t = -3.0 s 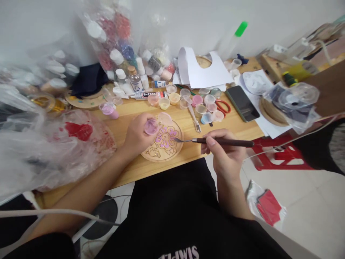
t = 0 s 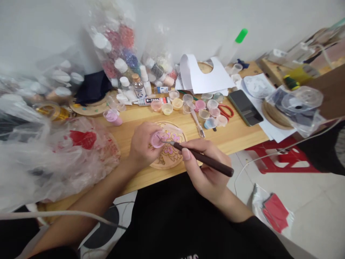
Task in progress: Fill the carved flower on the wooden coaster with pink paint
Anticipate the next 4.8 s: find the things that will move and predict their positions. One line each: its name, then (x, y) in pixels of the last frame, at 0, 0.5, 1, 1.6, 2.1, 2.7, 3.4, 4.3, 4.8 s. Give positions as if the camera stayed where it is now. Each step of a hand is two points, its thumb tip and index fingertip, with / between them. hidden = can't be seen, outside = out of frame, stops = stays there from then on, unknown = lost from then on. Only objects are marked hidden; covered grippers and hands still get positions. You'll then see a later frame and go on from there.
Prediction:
palette knife with dark handle: (195, 154) (191, 137) (195, 132) (197, 133) (195, 113) (192, 86) hidden (180, 95) (171, 103)
small lidded cup of pink paint: (158, 140) (160, 139) (160, 136) (139, 117) (139, 119) stops
small cup of pink-purple pigment: (112, 116) (112, 116) (112, 116) (112, 116) (112, 116) (111, 118) (113, 119) (119, 119) (118, 119)
left hand: (166, 139)/(162, 132) (162, 137)/(165, 131) (164, 134)/(164, 131) (145, 120)/(139, 113) (146, 122)/(137, 113) (118, 120)/(97, 108) (120, 122)/(112, 117) (121, 122)/(118, 114) (122, 122)/(109, 113)
right hand: (180, 149)/(179, 150) (181, 130)/(181, 138) (194, 122)/(194, 134) (199, 125)/(197, 133) unknown

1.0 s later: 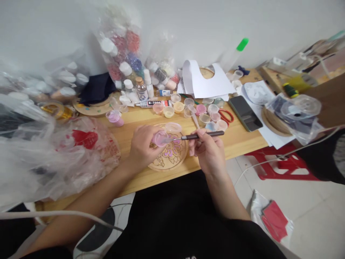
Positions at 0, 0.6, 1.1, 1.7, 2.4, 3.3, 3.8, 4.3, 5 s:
palette knife with dark handle: (195, 136) (197, 137) (196, 117) (194, 92) hidden (182, 99) (173, 107) (176, 104) (179, 100)
small lidded cup of pink paint: (161, 139) (140, 119) stops
small cup of pink-purple pigment: (114, 117) (114, 117) (114, 117) (113, 119) (115, 119) (121, 120) (120, 120) (121, 121) (126, 121)
left hand: (165, 137)/(165, 133) (147, 122)/(141, 115) (147, 124)/(139, 115) (120, 121)/(100, 109) (122, 123)/(114, 118) (123, 123)/(120, 115) (123, 123)/(111, 114) (123, 124)/(119, 117) (125, 124)/(123, 116)

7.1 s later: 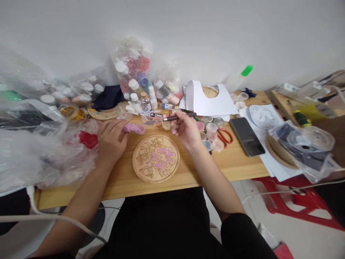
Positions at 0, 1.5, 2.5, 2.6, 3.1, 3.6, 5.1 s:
palette knife with dark handle: (175, 118) (175, 118) (174, 118) (174, 118) (174, 118) (183, 111) (188, 108)
small cup of pink-purple pigment: (130, 127) (131, 128) (116, 126) (118, 127) (119, 123) hidden (119, 128)
left hand: (126, 129)/(130, 122) (126, 129)/(133, 124) (125, 129)/(114, 123) (124, 129)/(116, 124) (119, 120)/(109, 114) (143, 110)/(147, 111) (120, 90)/(125, 87)
right hand: (171, 108)/(173, 116) (170, 105)/(173, 116) (170, 107)/(173, 116) (170, 107)/(173, 116) (171, 105)/(173, 116) (185, 98)/(184, 110) (192, 95)/(189, 105)

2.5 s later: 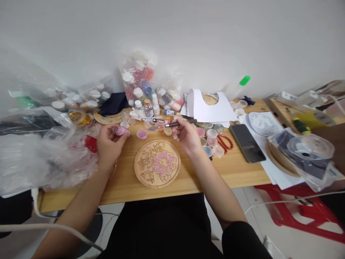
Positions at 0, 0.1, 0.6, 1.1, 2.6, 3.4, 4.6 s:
palette knife with dark handle: (176, 124) (175, 124) (176, 124) (184, 118) (189, 115) stops
clear plastic dropper: hidden hidden hidden hidden (130, 104) (125, 106) (132, 118)
left hand: (128, 133)/(118, 128) (127, 134)/(119, 129) (122, 125)/(113, 119) (146, 116)/(150, 117) (125, 98)/(130, 95) (112, 95)/(115, 92) (129, 106)/(121, 105)
right hand: (172, 114)/(175, 122) (172, 114)/(175, 122) (173, 112)/(175, 122) (186, 106)/(185, 117) (192, 103)/(190, 112) stops

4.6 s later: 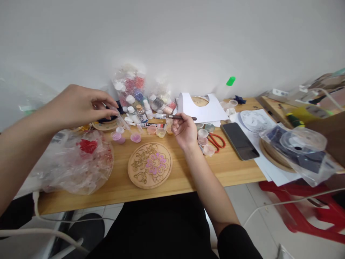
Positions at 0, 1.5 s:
left hand: (117, 111)/(113, 111) (123, 107)/(122, 108)

